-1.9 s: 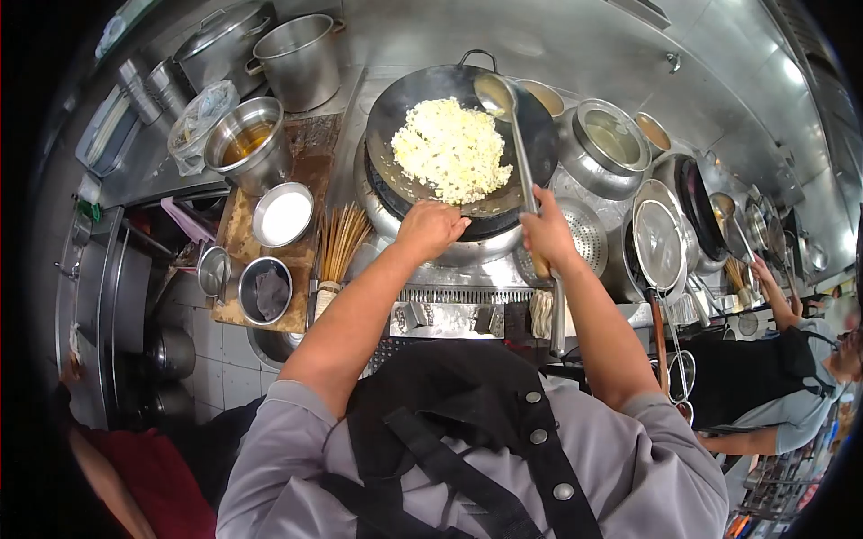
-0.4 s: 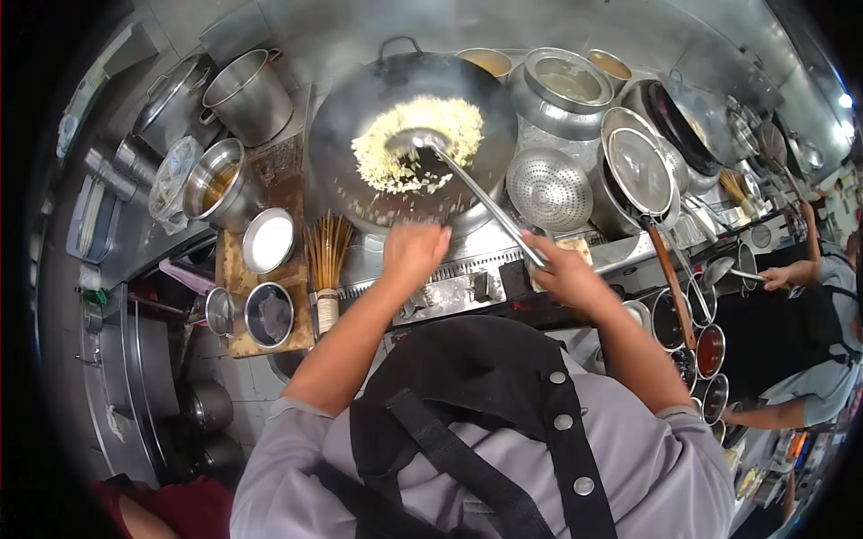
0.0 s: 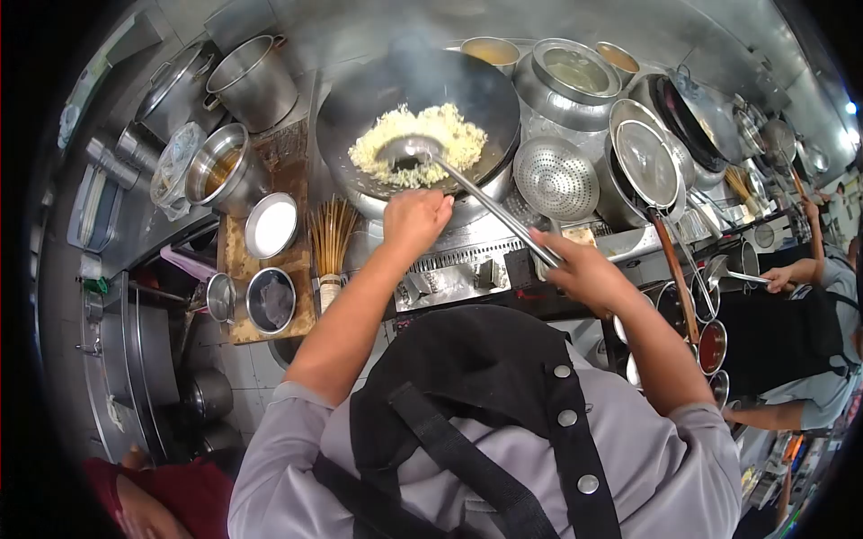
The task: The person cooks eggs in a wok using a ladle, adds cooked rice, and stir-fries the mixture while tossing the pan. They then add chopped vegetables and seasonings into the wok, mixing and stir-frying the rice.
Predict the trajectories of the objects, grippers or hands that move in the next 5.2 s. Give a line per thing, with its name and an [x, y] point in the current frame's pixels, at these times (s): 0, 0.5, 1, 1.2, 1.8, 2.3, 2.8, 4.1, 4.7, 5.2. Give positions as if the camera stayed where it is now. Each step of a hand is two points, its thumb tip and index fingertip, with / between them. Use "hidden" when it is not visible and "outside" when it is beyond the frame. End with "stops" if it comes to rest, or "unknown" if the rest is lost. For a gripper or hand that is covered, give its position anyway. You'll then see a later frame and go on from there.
black wok: [418, 128] [417, 128] [414, 130] [418, 164] [419, 128] [414, 114] [417, 113] [413, 132] [416, 149] [411, 111]
steel ladle with wooden handle: [488, 202] [473, 196] [491, 196] [502, 204] [546, 154] [470, 158] [446, 137] [510, 212] [490, 177] [455, 163]
left hand: [453, 198]/[436, 210] [451, 208]/[435, 219] [449, 211]/[431, 223] [452, 272]/[430, 280] [449, 191]/[432, 201] [443, 177]/[427, 186] [439, 172]/[425, 181] [456, 194]/[439, 205] [458, 248]/[441, 259] [440, 192]/[431, 176]
right hand: [552, 276]/[537, 229] [536, 263]/[521, 223] [551, 266]/[540, 228] [576, 292]/[562, 248] [556, 234]/[563, 196] [511, 209]/[501, 183] [469, 179]/[468, 151] [594, 287]/[576, 246] [550, 254]/[538, 213] [472, 216]/[477, 184]

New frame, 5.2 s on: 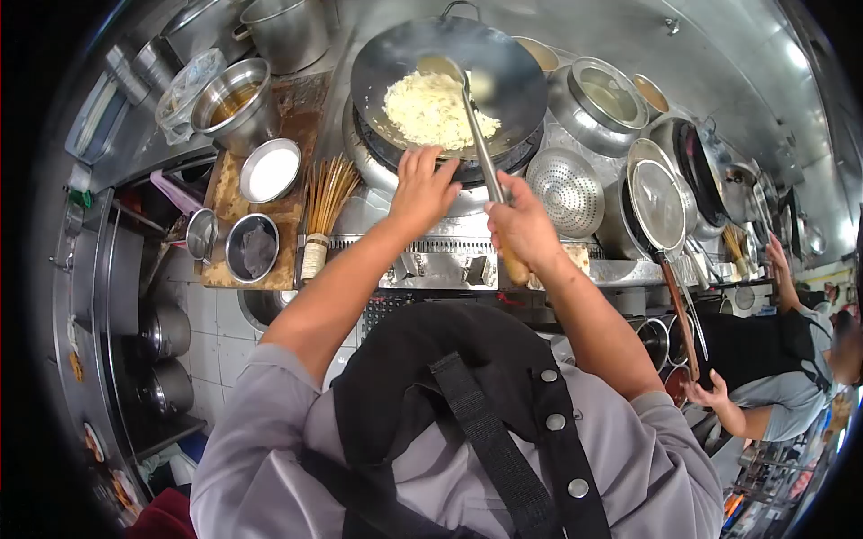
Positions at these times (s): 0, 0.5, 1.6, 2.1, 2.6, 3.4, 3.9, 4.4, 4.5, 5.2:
black wok: [449, 89] [448, 86] [455, 92] [455, 86] [453, 82] [458, 98] [457, 107] [453, 123] [451, 140] [451, 87]
steel ladle with wooden handle: [481, 151] [482, 150] [494, 156] [477, 125] [466, 131] [522, 189] [518, 196] [533, 191] [540, 200] [520, 141]
left hand: [458, 177]/[453, 158] [366, 346]/[369, 350] [460, 160]/[442, 167] [459, 162]/[442, 169] [462, 158]/[443, 164] [471, 183]/[449, 190] [470, 204]/[448, 210] [465, 226]/[442, 228] [454, 260]/[429, 260] [462, 161]/[446, 165]
right hand: [486, 209]/[497, 178] [503, 189]/[496, 175] [507, 189]/[506, 173] [490, 148]/[485, 139] [503, 193]/[497, 160] [566, 273]/[564, 232] [552, 280]/[555, 240] [560, 276]/[564, 237] [561, 282]/[566, 243] [547, 215]/[540, 184]

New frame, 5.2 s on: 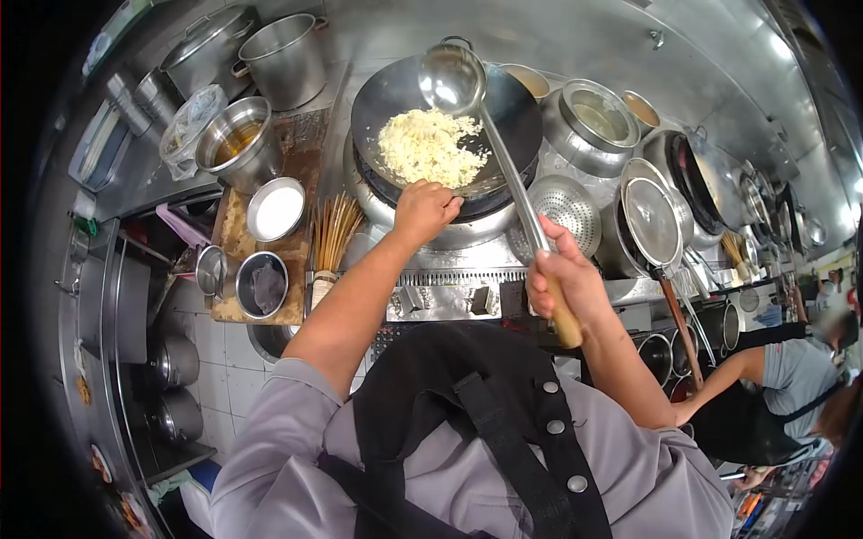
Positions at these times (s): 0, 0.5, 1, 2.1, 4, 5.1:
black wok: [446, 127] [462, 123] [462, 129] [450, 167] [482, 261] [478, 333]
steel ladle with wooden handle: [512, 182] [484, 186] [478, 193] [530, 259] [563, 321] [563, 321]
left hand: [461, 198]/[445, 203] [462, 195]/[447, 200] [464, 194]/[445, 205] [462, 254]/[435, 257] [474, 366]/[456, 375] [478, 375]/[455, 362]
right hand: [541, 251]/[534, 221] [510, 220]/[506, 202] [529, 248]/[517, 212] [588, 351]/[585, 306] [513, 358]/[508, 355] outside

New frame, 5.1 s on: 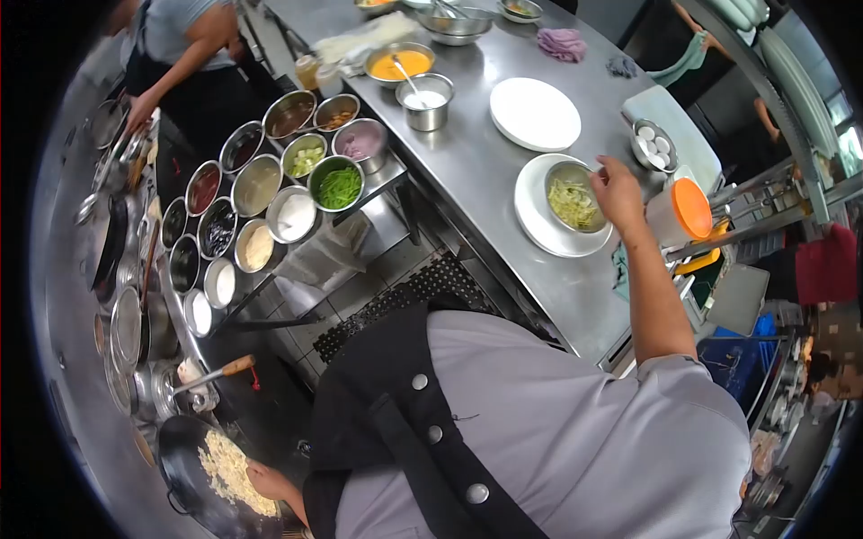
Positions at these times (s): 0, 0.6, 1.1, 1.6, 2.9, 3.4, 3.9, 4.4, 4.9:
black wok: [218, 478] [213, 482] [220, 511] [222, 510] [191, 453] [195, 465] [211, 500] [220, 510] [207, 494]
small steel vegetable bowl: [576, 198] [542, 113] [124, 436] [203, 499] [515, 24] stops
squeeze bottle of brown seasoning: [307, 73] [307, 73] [307, 73] [307, 73] [307, 73] [300, 50] [166, 248] [212, 453] [218, 339]
right hand: [587, 177]/[593, 163] [576, 136]/[565, 119] [155, 383]/[102, 376] [194, 472]/[181, 490] [324, 44]/[330, 30] [292, 49]/[296, 31] [185, 260]/[153, 242] [221, 450]/[204, 446] [222, 362]/[195, 329]

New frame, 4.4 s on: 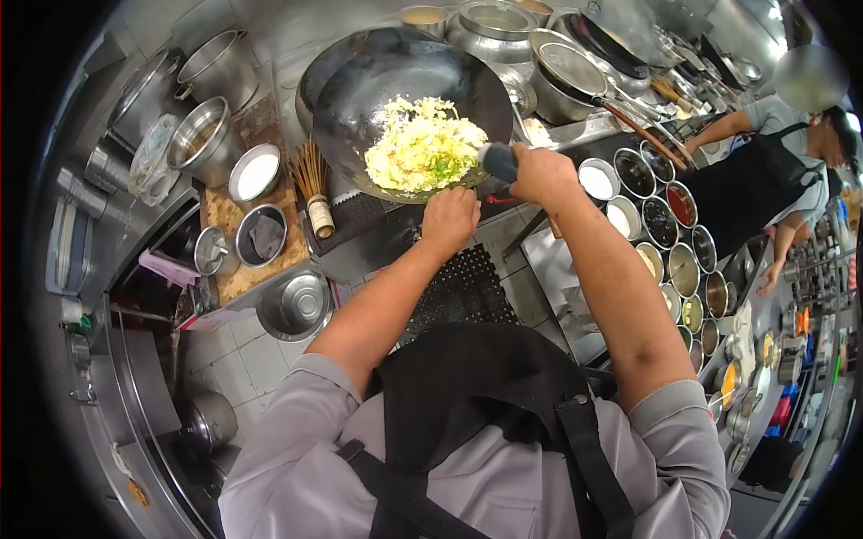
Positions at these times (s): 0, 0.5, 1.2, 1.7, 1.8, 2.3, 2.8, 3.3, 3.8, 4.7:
black wok: [411, 121] [442, 118] [479, 121] [472, 113] [470, 110] [423, 54] [403, 36] [417, 33] [405, 33] [390, 38]
steel ladle with wooden handle: [528, 155] [528, 155] [528, 155] [528, 155] [528, 155] [528, 155] [528, 155] [528, 155] [528, 155] [473, 84]
squeeze bottle of brown seasoning: [504, 164] [633, 251] [748, 309] [739, 309] stops
left hand: [479, 202]/[470, 203] [485, 201]/[467, 207] [484, 194]/[464, 202] [480, 189]/[456, 196] [480, 188]/[455, 195] [434, 93]/[415, 99] [421, 73]/[407, 83] [423, 76]/[409, 84] [421, 75]/[407, 84] [432, 85]/[419, 96]
right hand: [519, 190]/[522, 164] [627, 258]/[644, 226] [749, 302]/[762, 304] [753, 295]/[762, 298] [764, 282]/[772, 285] [562, 248]/[558, 250] [509, 209]/[505, 206] [493, 205]/[490, 208] [507, 195]/[506, 200] [521, 117]/[506, 102]

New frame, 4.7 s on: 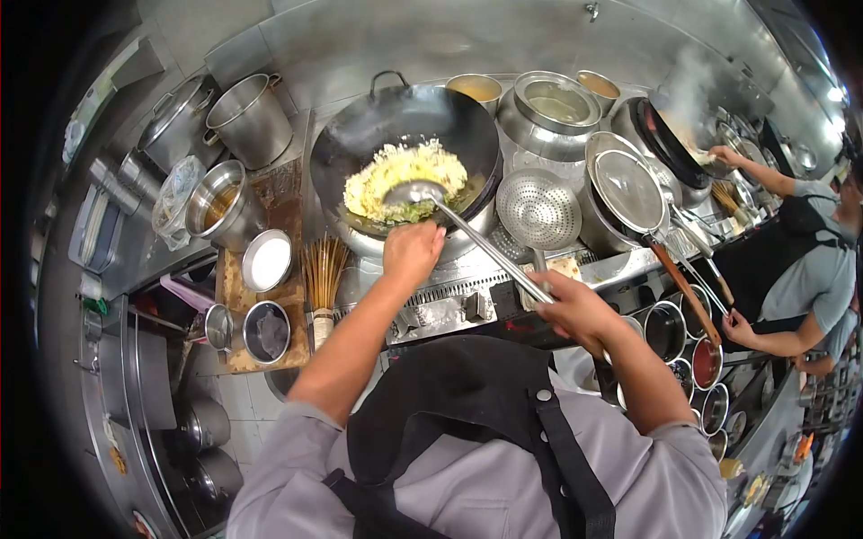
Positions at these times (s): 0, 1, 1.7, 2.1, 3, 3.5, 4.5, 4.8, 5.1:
black wok: [405, 162] [400, 168] [391, 182] [391, 156] [394, 153] [392, 152] [389, 151] [394, 153] [395, 169]
steel ladle with wooden handle: [494, 252] [474, 233] [517, 204] [440, 181] [478, 170] [429, 184] [432, 155] [423, 174] [479, 239]
left hand: [447, 236]/[430, 247] [439, 261]/[421, 269] [425, 255]/[407, 263] [421, 218]/[408, 224] [422, 218]/[407, 225] [420, 216]/[406, 224] [418, 218]/[406, 226] [420, 215]/[406, 224] [436, 235]/[419, 247]
right hand: [540, 309]/[531, 277] [520, 301]/[511, 269] [534, 277]/[537, 245] [455, 236]/[459, 210] [467, 207]/[473, 191] [441, 216]/[442, 204] [432, 174]/[434, 167] [443, 202]/[442, 185] [532, 287]/[518, 257]

